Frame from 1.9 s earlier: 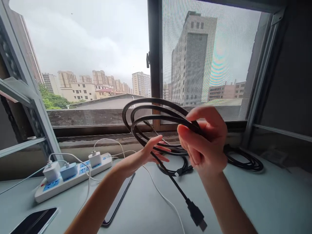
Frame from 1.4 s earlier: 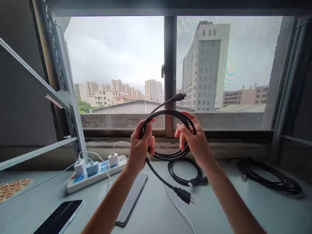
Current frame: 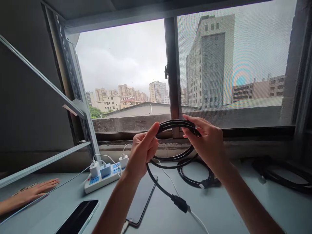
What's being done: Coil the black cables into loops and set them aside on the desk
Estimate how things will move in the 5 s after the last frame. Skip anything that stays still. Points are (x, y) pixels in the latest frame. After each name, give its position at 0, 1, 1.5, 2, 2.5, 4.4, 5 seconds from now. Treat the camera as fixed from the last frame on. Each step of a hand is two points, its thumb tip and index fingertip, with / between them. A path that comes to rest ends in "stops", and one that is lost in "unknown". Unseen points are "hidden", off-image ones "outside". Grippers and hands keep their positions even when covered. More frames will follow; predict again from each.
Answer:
black HDMI cable: (174, 144) (175, 144) (159, 139) (172, 146) (184, 151) (192, 171) (190, 171)
left hand: (161, 124)/(145, 153) (169, 129)/(153, 155) (151, 132)/(137, 147) (160, 128)/(153, 149) (172, 136)/(166, 144) (174, 150)/(174, 147) (176, 147)/(177, 147)
right hand: (183, 127)/(182, 117) (185, 128)/(201, 103) (176, 134)/(178, 137) (192, 122)/(183, 142) (186, 137)/(179, 125) (201, 163)/(204, 163) (199, 164)/(201, 164)

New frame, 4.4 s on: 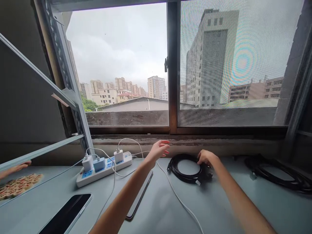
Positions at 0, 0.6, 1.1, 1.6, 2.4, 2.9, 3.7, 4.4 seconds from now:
black HDMI cable: (279, 174) (279, 174) (279, 174) (279, 174) (291, 172) (276, 147) hidden (180, 189)
left hand: (169, 146)/(170, 144) (172, 143)/(173, 143) (171, 133)/(167, 136) (166, 131)/(163, 134) (167, 133)/(163, 136) (171, 133)/(168, 138) (193, 140)/(196, 149) (174, 138)/(185, 145)
right hand: (196, 160)/(198, 159) (193, 160)/(195, 161) (225, 149)/(231, 149) (235, 151)/(241, 151) (263, 142)/(272, 144) (293, 110)/(292, 102) unknown

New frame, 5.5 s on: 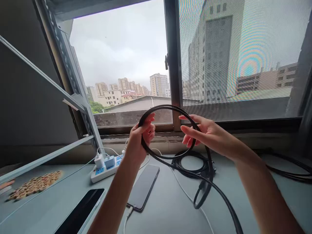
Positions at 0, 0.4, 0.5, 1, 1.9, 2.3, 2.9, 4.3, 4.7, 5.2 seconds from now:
black HDMI cable: (178, 143) (200, 133) (205, 125) (238, 120) (208, 144) (188, 145) (174, 133) (178, 130) (175, 134) (179, 147)
left hand: (154, 122)/(153, 116) (176, 135)/(174, 127) (183, 144)/(181, 136) outside/(229, 223) (180, 133)/(174, 115) (177, 133)/(171, 121) (148, 116)/(152, 120) (140, 115)/(143, 122) (148, 115)/(152, 119) (159, 119)/(160, 119)
right hand: (181, 130)/(177, 123) (208, 102)/(208, 114) (222, 94)/(220, 106) (251, 89)/(235, 98) (214, 116)/(209, 108) (195, 126)/(188, 119) (192, 116)/(191, 111) (236, 98)/(229, 93) (212, 104)/(210, 107) (191, 118)/(186, 114)

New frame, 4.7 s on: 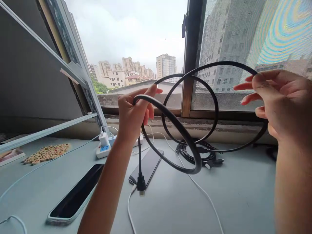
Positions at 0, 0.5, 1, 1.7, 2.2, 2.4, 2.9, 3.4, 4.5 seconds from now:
black HDMI cable: (195, 114) (199, 130) (198, 142) (207, 102) (191, 115) (198, 120) (216, 117) (208, 97) (199, 114)
left hand: (158, 86)/(163, 94) (172, 94)/(173, 95) (177, 113)/(178, 96) (174, 93)/(171, 119) (174, 93)/(159, 121) (178, 95)/(165, 122) (202, 133)/(210, 169) (190, 105)/(191, 114) (187, 102)/(184, 114)
right hand: (249, 78)/(243, 84) (223, 92)/(212, 89) (188, 137)/(187, 103) (231, 85)/(255, 72) (194, 107)/(197, 94) (206, 106)/(205, 85) (249, 84)/(257, 87) (257, 83)/(270, 75) (218, 90)/(215, 75)

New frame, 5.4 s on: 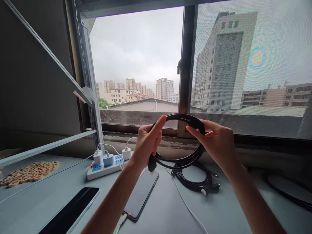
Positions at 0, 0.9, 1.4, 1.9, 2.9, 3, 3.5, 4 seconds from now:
black HDMI cable: (177, 141) (189, 147) (187, 152) (191, 163) (193, 169) stops
left hand: (167, 117)/(152, 142) (168, 118)/(157, 142) (173, 131)/(170, 145) (182, 157)/(182, 158) (184, 171)/(181, 160) stops
right hand: (189, 127)/(189, 123) (208, 119)/(187, 126) (189, 135)/(186, 132) (196, 152)/(197, 151) (201, 161)/(202, 160) stops

